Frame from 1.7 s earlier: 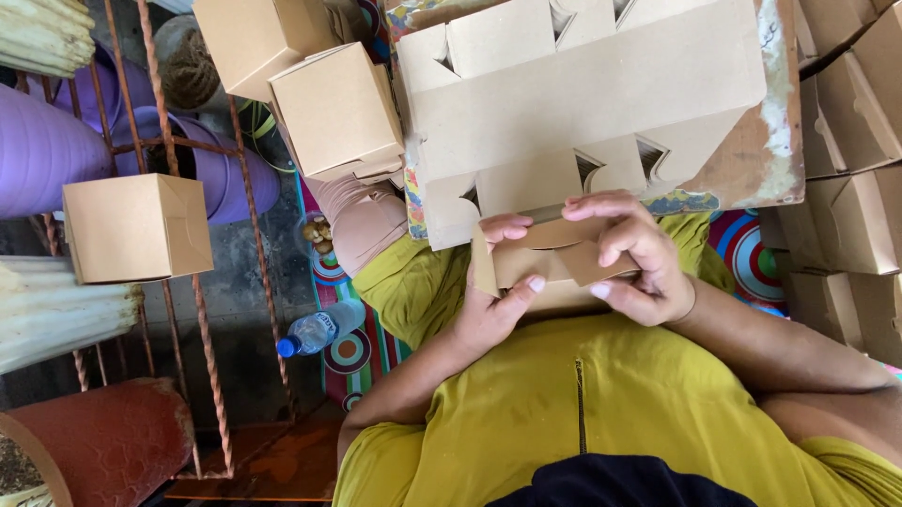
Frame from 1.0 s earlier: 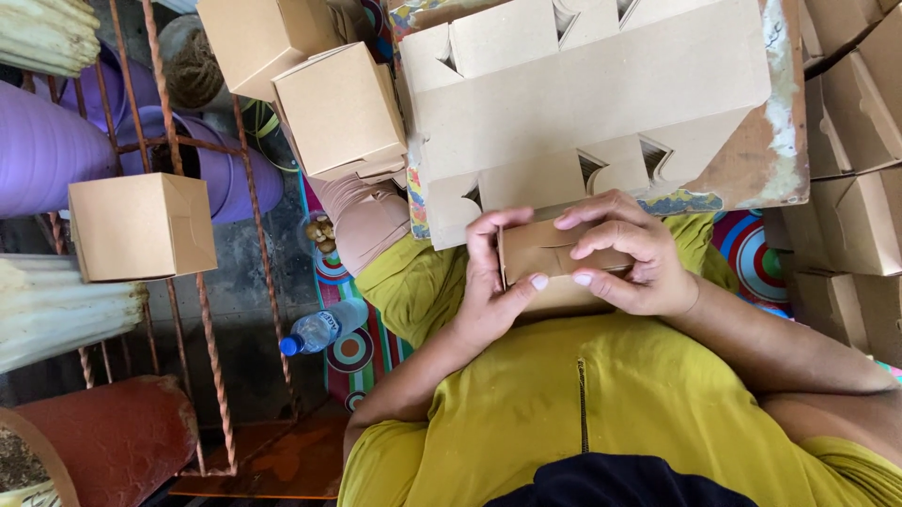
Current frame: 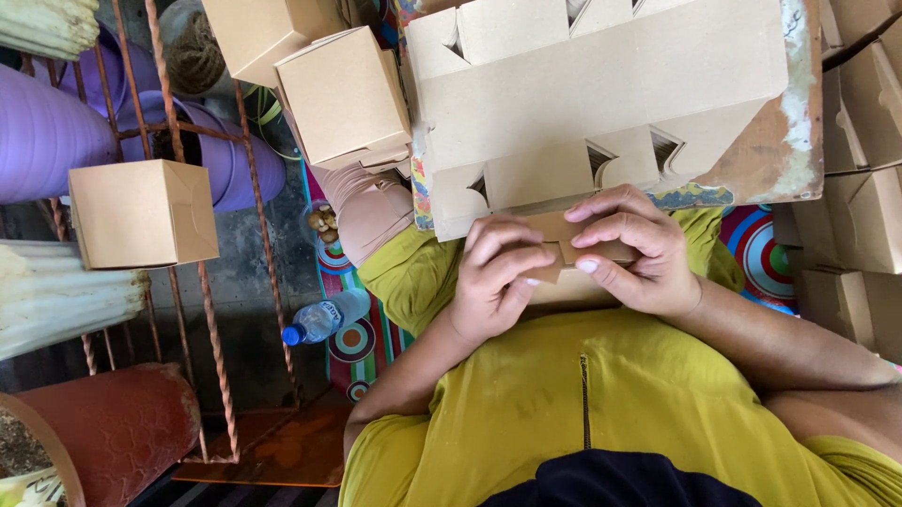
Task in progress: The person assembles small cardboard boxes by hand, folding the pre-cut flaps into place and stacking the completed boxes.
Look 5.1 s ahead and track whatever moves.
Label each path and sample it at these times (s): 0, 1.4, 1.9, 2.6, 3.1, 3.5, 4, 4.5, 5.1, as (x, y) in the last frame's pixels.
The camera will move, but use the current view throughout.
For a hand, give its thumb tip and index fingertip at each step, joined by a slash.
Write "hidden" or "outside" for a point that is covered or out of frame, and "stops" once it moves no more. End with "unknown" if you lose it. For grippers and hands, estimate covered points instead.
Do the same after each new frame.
small brown cardboard box: (567, 259) (564, 259) (558, 258) (558, 258) (554, 254) (558, 246) (590, 191) (581, 182) (571, 177)
left hand: (538, 282)/(554, 255) (547, 313)/(525, 274) (544, 301)/(519, 271) (552, 293)/(520, 271) (550, 295)/(518, 222) (529, 230)/(517, 195) (536, 293)/(506, 178) (532, 224)/(522, 169) (543, 224)/(519, 176)
right hand: (579, 258)/(579, 244) (594, 288)/(593, 259) (587, 279)/(581, 246) (583, 242)/(582, 242) (576, 244)/(587, 243) (585, 228)/(570, 175) (644, 151)/(636, 127) (640, 137)/(638, 122) (628, 129)/(624, 118)

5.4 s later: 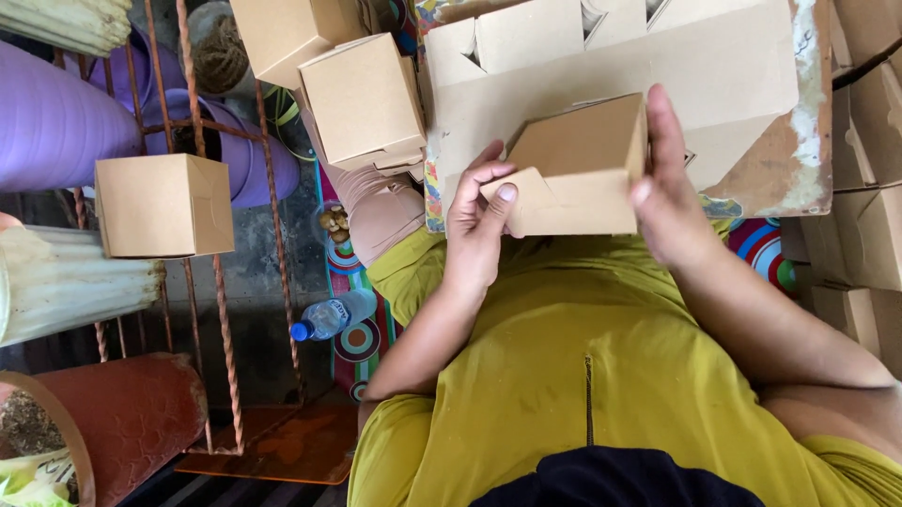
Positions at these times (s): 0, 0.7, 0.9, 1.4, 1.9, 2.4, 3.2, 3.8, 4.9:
small brown cardboard box: (575, 169) (563, 200) (571, 199) (567, 167) (581, 185) (437, 174) (153, 49) stops
left hand: (511, 190)/(513, 171) (532, 204)/(548, 191) (545, 234)/(559, 179) (496, 228)/(490, 153) (523, 248)/(499, 184) (401, 258)/(368, 206) (158, 82)/(174, 79) (160, 82)/(185, 138) (403, 149)/(378, 118)
right hand: (639, 183)/(654, 95) (608, 205)/(603, 121) (617, 205)/(614, 120) (627, 254)/(651, 112) (611, 230)/(641, 126) (614, 229)/(592, 172) (627, 219)/(610, 179) (640, 217)/(624, 179) (668, 191)/(651, 152)

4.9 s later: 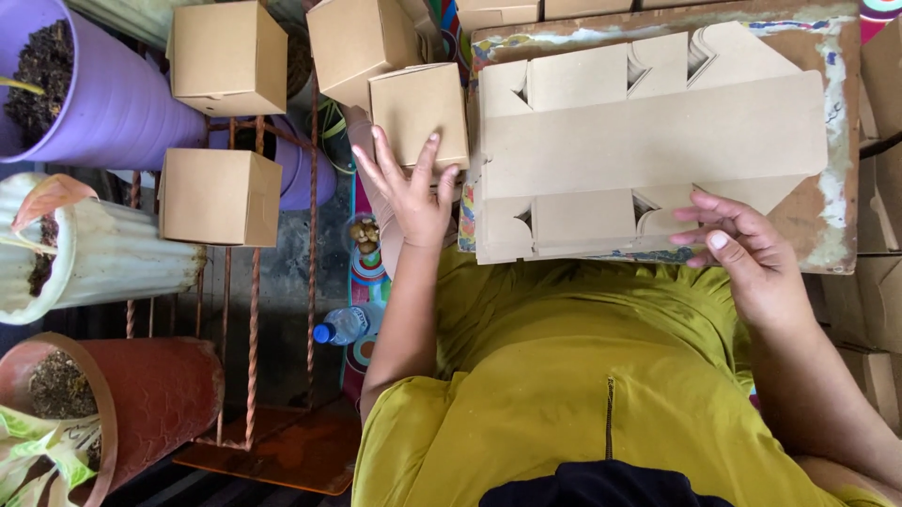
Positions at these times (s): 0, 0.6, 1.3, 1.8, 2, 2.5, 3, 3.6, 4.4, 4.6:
left hand: (455, 168)/(436, 137) (443, 152)/(418, 124) (470, 251)/(467, 273) (469, 251)/(468, 275) (455, 250)/(458, 274) (517, 227)/(482, 188) (527, 222)/(489, 182) (515, 204)/(495, 167) (522, 184)/(491, 133) (519, 180)/(491, 130)
right hand: (712, 235)/(696, 197) (716, 236)/(704, 199) (655, 278)/(662, 296) (651, 279)/(654, 294) (650, 279)/(653, 295) (772, 206)/(780, 195) (796, 168)/(848, 136) (773, 163)/(845, 126) stops

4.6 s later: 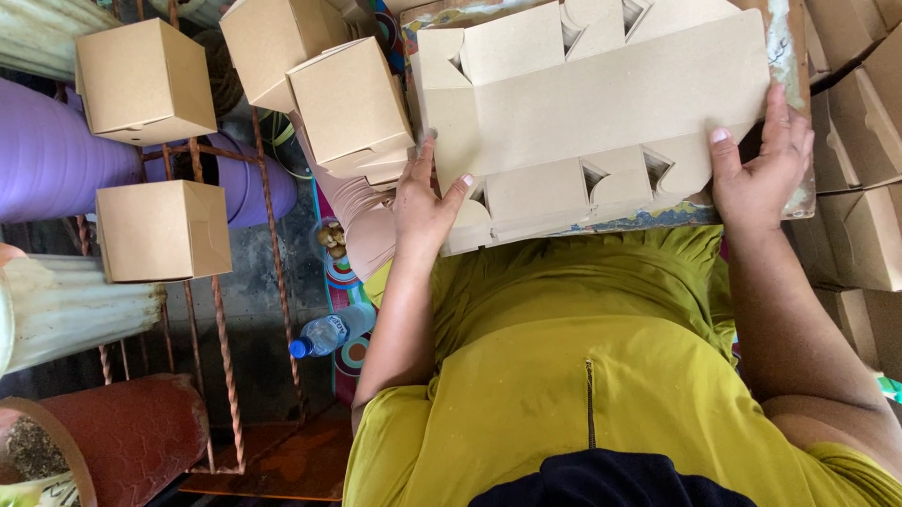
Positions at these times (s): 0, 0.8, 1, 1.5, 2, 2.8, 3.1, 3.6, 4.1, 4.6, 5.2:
pre-cut foldable cardboard box blank: (593, 114) (604, 115) (620, 103) (628, 157) (610, 161) (598, 157) (605, 157) (596, 143) (599, 139) (599, 143) (607, 146)
left hand: (465, 178)/(430, 131) (474, 180)/(457, 152) (472, 192)/(465, 191) (445, 236)/(434, 238) (458, 225)/(441, 205) (505, 277)/(515, 223) (508, 218)/(494, 227) (517, 206)/(493, 215) (562, 195)/(571, 200) (577, 200)/(587, 201) (584, 214)/(591, 205)
right hand: (716, 132)/(781, 83) (720, 135)/(784, 87) (733, 139)/(806, 87) (784, 147)/(885, 98) (777, 123)/(859, 36) (715, 212)/(702, 195) (725, 189)/(775, 144) (649, 193)/(649, 186) (616, 189)/(620, 186) (610, 210)/(617, 211) (640, 196)/(642, 197)

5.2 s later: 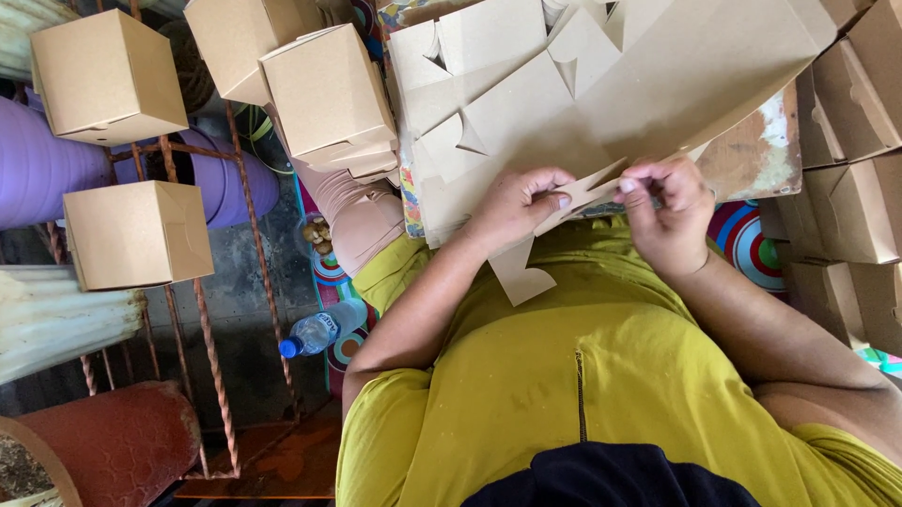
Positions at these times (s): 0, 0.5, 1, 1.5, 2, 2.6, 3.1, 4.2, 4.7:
pre-cut foldable cardboard box blank: (591, 127) (587, 125) (585, 129) (588, 127) (589, 125) (592, 128) (589, 121) (551, 129) (542, 120)
left hand: (570, 197)/(577, 188) (577, 189)/(581, 193) (578, 191)/(575, 201) (557, 212)/(552, 206) (547, 195)/(551, 201) (559, 194)/(556, 198) (571, 195)/(571, 184) (534, 191)/(550, 166) (556, 168)/(556, 170)
right hand: (626, 177)/(627, 177) (604, 192)/(600, 189) (606, 194)/(601, 192) (613, 185)/(604, 182) (616, 185)/(607, 180) (606, 195)/(595, 192) (581, 201)/(568, 192) (608, 170)/(573, 168) (605, 151)/(575, 145)

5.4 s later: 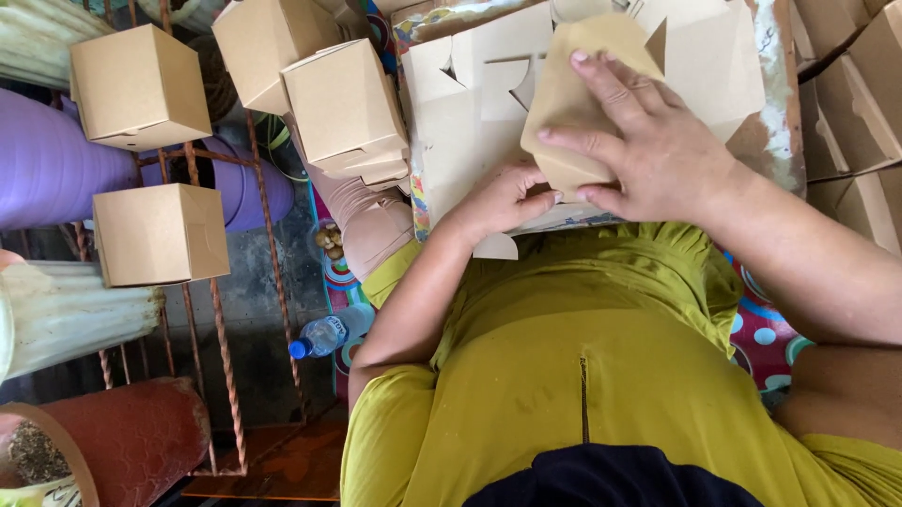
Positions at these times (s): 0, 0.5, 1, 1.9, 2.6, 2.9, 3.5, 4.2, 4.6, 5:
pre-cut foldable cardboard box blank: (578, 120) (574, 129) (573, 141) (590, 138) (592, 136) (595, 137) (602, 145) stops
left hand: (554, 195)/(573, 179) (559, 195)/(560, 173) (450, 237)/(477, 212) (544, 204)/(547, 202) (531, 204)/(511, 154) (551, 197)/(544, 161) (552, 204)/(535, 178) (564, 207)/(546, 180) (555, 197)/(505, 143) (561, 173)/(535, 126)
right hand: (580, 194)/(545, 130) (584, 215)/(547, 138) (581, 203)/(559, 165) (588, 198)/(570, 161) (592, 201)/(582, 160) (595, 206)/(587, 160) (557, 146)/(533, 109) (559, 126)/(552, 115) (547, 140)/(557, 128) (624, 69)/(612, 68)

